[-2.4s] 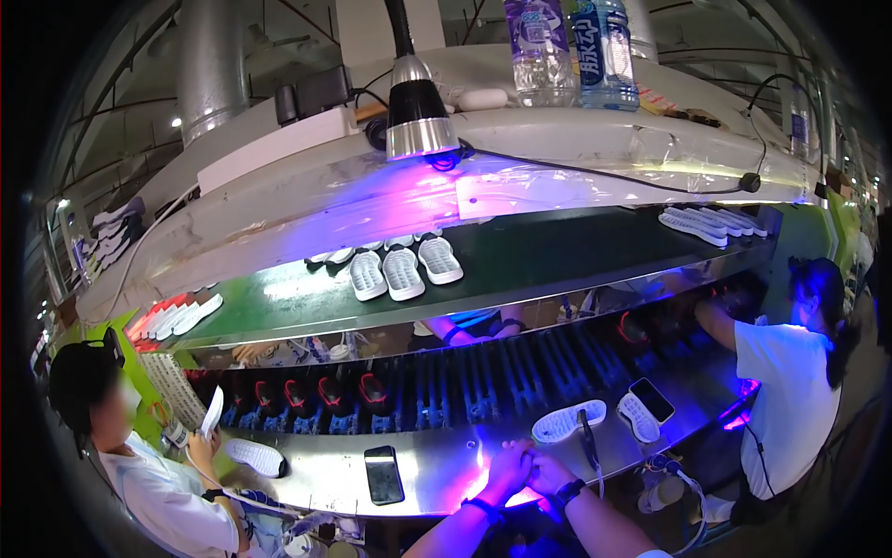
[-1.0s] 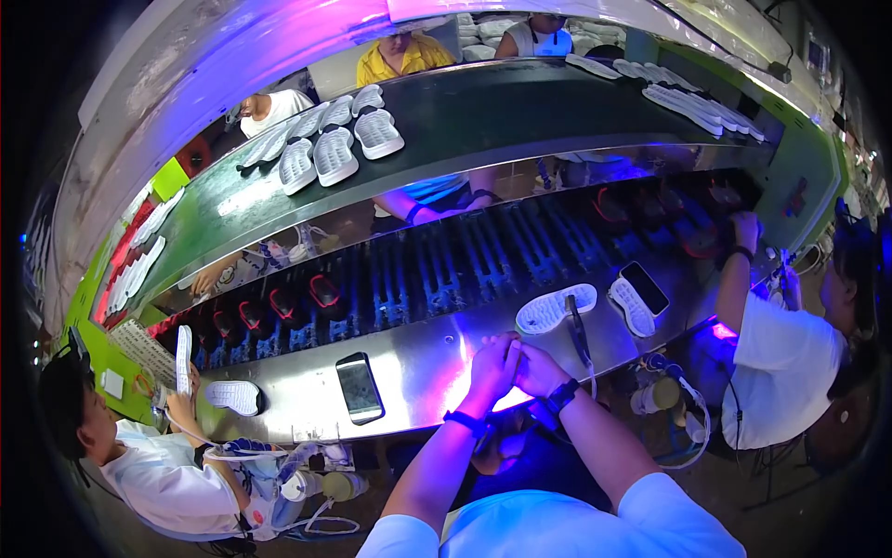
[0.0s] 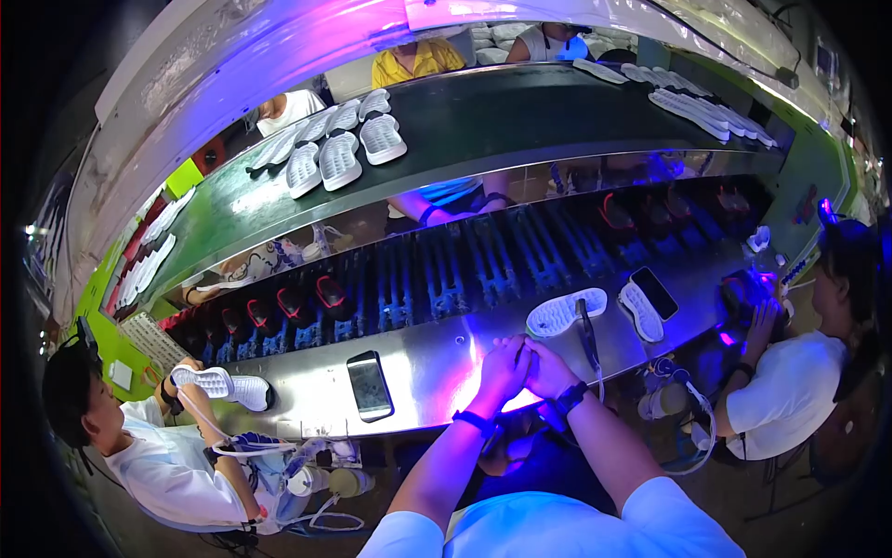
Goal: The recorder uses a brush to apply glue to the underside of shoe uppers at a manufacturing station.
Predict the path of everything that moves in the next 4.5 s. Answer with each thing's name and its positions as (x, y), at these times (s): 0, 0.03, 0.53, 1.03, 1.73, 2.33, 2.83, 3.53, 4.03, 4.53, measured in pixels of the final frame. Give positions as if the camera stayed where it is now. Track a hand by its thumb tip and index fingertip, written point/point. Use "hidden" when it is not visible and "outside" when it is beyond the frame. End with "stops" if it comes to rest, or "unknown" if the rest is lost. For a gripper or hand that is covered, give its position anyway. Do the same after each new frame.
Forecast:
left hand: (527, 349)/(525, 340) (527, 348)/(525, 339) (528, 347)/(528, 339) (530, 345)/(531, 337) (537, 344)/(536, 336) stops
right hand: (528, 340)/(510, 339) (528, 341)/(510, 339) (530, 341)/(511, 339) (532, 341)/(515, 338) (537, 338)/(521, 336) (541, 334)/(524, 332) (545, 335)/(528, 333) unknown

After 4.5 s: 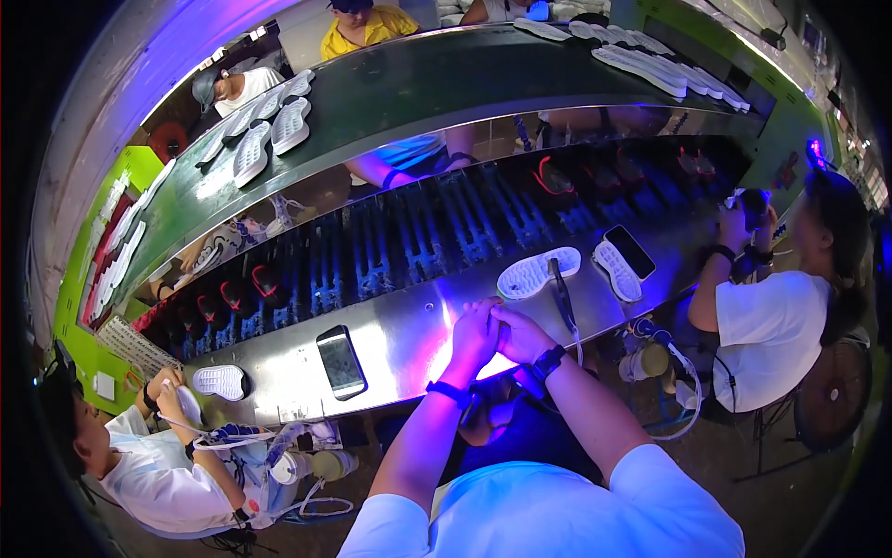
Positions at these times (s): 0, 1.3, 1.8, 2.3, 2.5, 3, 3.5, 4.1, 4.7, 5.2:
left hand: (496, 311)/(497, 303) (497, 307)/(497, 301) (500, 306)/(499, 299) (498, 309)/(500, 301) (501, 305)/(502, 299) (501, 302)/(502, 299) (502, 303)/(503, 299) (513, 304)/(509, 301) (523, 304)/(518, 298) (529, 302)/(523, 297)
right hand: (496, 306)/(476, 305) (500, 301)/(479, 301) (502, 302)/(479, 300) (497, 322)/(478, 303) (498, 320)/(480, 300) (506, 321)/(481, 302) (507, 313)/(485, 301) (510, 305)/(490, 301) (516, 304)/(497, 302) (523, 300)/(506, 297)

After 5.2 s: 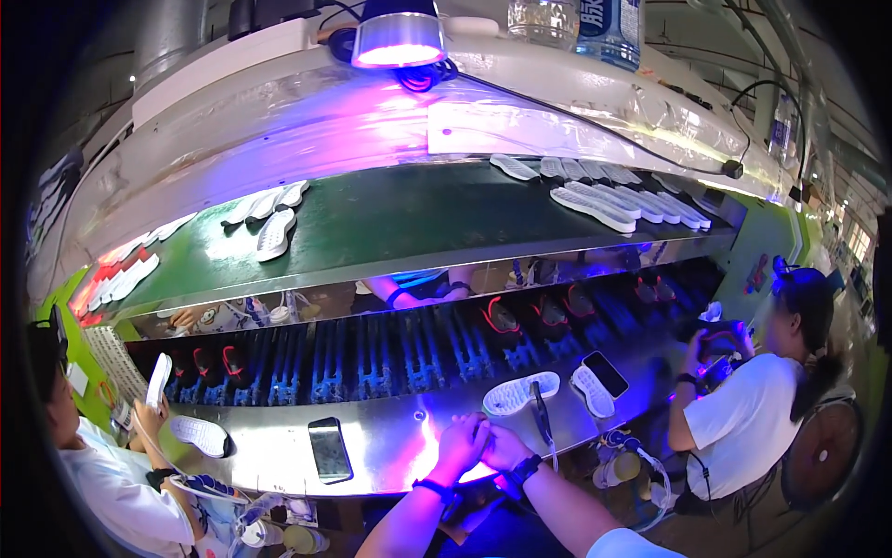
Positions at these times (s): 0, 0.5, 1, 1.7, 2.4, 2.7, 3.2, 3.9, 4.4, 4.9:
black-handled glue brush with hose: (539, 412) (539, 412) (539, 412) (539, 412) (539, 412) (539, 412) (539, 412) (539, 412) (539, 412) (559, 401)
left hand: (485, 425)/(481, 420) (492, 424)/(488, 419) (496, 423)/(492, 417) (501, 423)/(496, 418) (496, 416)/(493, 411) (498, 414)/(494, 410) (499, 415)/(495, 410) (498, 413)/(496, 408) (482, 408)/(474, 399) (492, 413)/(486, 408)
right hand: (483, 423)/(465, 419) (490, 421)/(473, 418) (493, 420)/(476, 417) (497, 421)/(478, 418) (493, 416)/(473, 411) (495, 413)/(474, 409) (494, 414)/(474, 410) (495, 414)/(475, 409) (506, 425)/(498, 411) (555, 420)/(560, 401)

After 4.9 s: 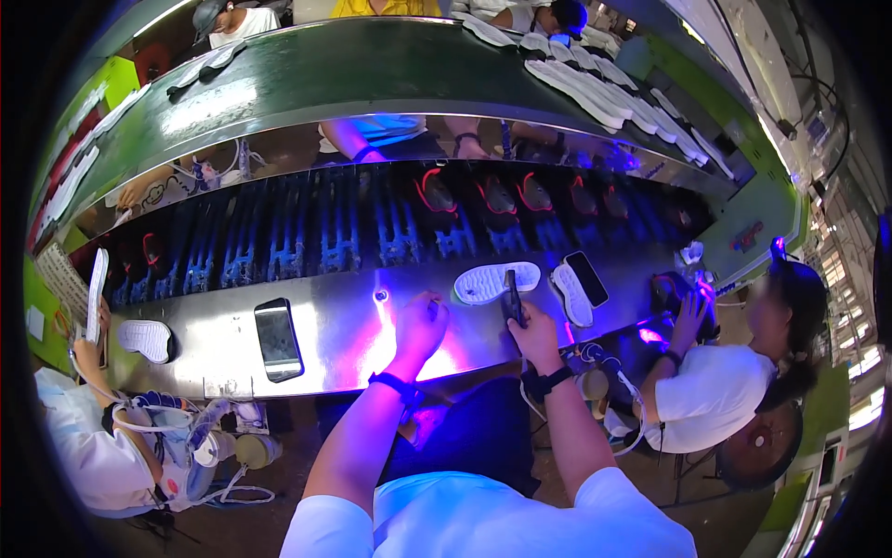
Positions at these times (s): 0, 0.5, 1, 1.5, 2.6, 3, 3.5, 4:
black-handled glue brush with hose: (514, 301) (532, 294) (529, 296) (543, 337) (516, 310) (511, 312) (505, 310) (520, 314)
black shoe upper with red trim: (436, 193) (436, 193) (436, 193) (436, 193) (436, 193) (427, 194) (383, 206) (392, 289)
left hand: (442, 306)/(437, 300) (453, 312)/(441, 276) (450, 315)/(442, 293) (446, 310)/(442, 294) (432, 288)/(433, 274) (421, 196)/(413, 164) (383, 186)/(371, 190) (375, 283)/(363, 269)
right hand: (510, 324)/(519, 304) (530, 311)/(525, 303) (532, 313)/(523, 299) (552, 371)/(543, 332) (518, 335)/(521, 315) (512, 332)/(516, 314) (507, 330)/(511, 312) (519, 335)/(519, 316)

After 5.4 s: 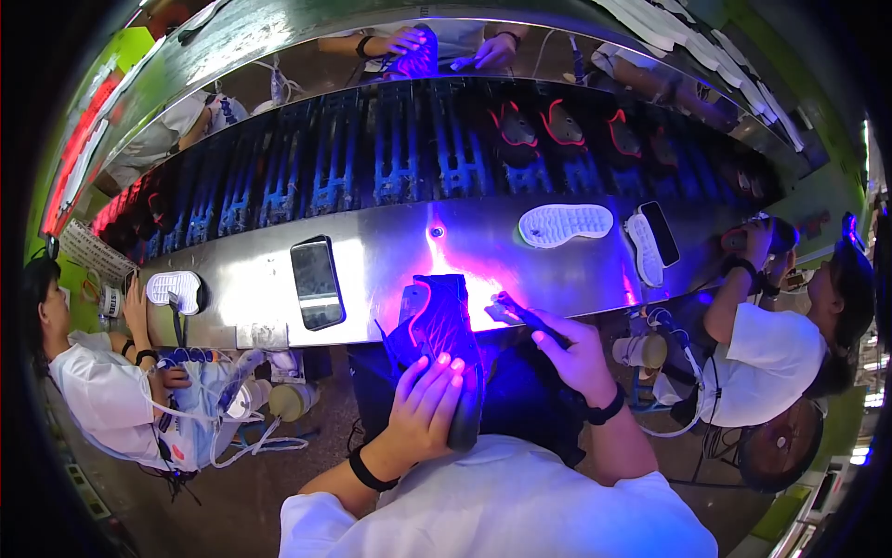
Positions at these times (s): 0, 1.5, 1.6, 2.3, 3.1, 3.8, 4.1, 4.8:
black-handled glue brush with hose: (530, 319) (532, 381) (531, 381) (556, 368) (565, 324) (599, 354) (609, 335) (598, 259)
black shoe upper with red trim: (440, 349) (447, 347) (447, 348) (479, 340) (517, 311) (523, 305) (532, 285) (508, 230)
left hand: (472, 412)/(457, 375) (467, 409)/(474, 386) (470, 410)/(475, 384) (514, 397)/(503, 343) (540, 352)/(520, 289) (556, 327)/(529, 267) (564, 311)/(537, 244) (532, 277)/(506, 190)
right hand: (535, 335)/(534, 310) (535, 394)/(528, 370) (535, 391)/(528, 367) (561, 386)/(551, 361) (570, 347)/(561, 318) (599, 378)/(591, 348) (609, 360)/(614, 325) (594, 283)/(593, 249)

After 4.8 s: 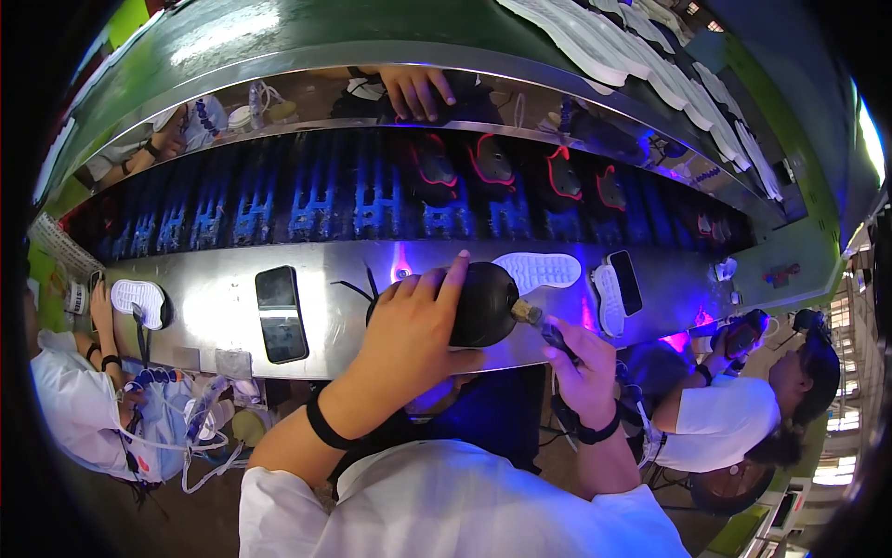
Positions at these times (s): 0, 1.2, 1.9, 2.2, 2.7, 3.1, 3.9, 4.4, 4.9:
black-handled glue brush with hose: (548, 331) (548, 347) (539, 362) (540, 396) (575, 408) (579, 388) (587, 377) (583, 350) (563, 381)
black shoe upper with red trim: (449, 306) (484, 382) (478, 398) (478, 395) (490, 374) (480, 367) (469, 393) (471, 365) (466, 394)
left hand: (474, 347)/(453, 255) (494, 417)/(481, 354) (491, 412)/(470, 340) (484, 409)/(463, 339) (501, 370)/(470, 323) (484, 354)/(458, 323) (423, 357)/(467, 372) (440, 355)/(498, 396) (452, 352)/(498, 363)
right hand: (540, 354)/(544, 321) (553, 367)/(551, 337) (547, 391)/(539, 362) (550, 415)/(540, 388) (583, 421)/(574, 399) (586, 408)/(583, 381) (597, 395)/(592, 363) (596, 365)/(591, 334) (558, 390)/(557, 361)

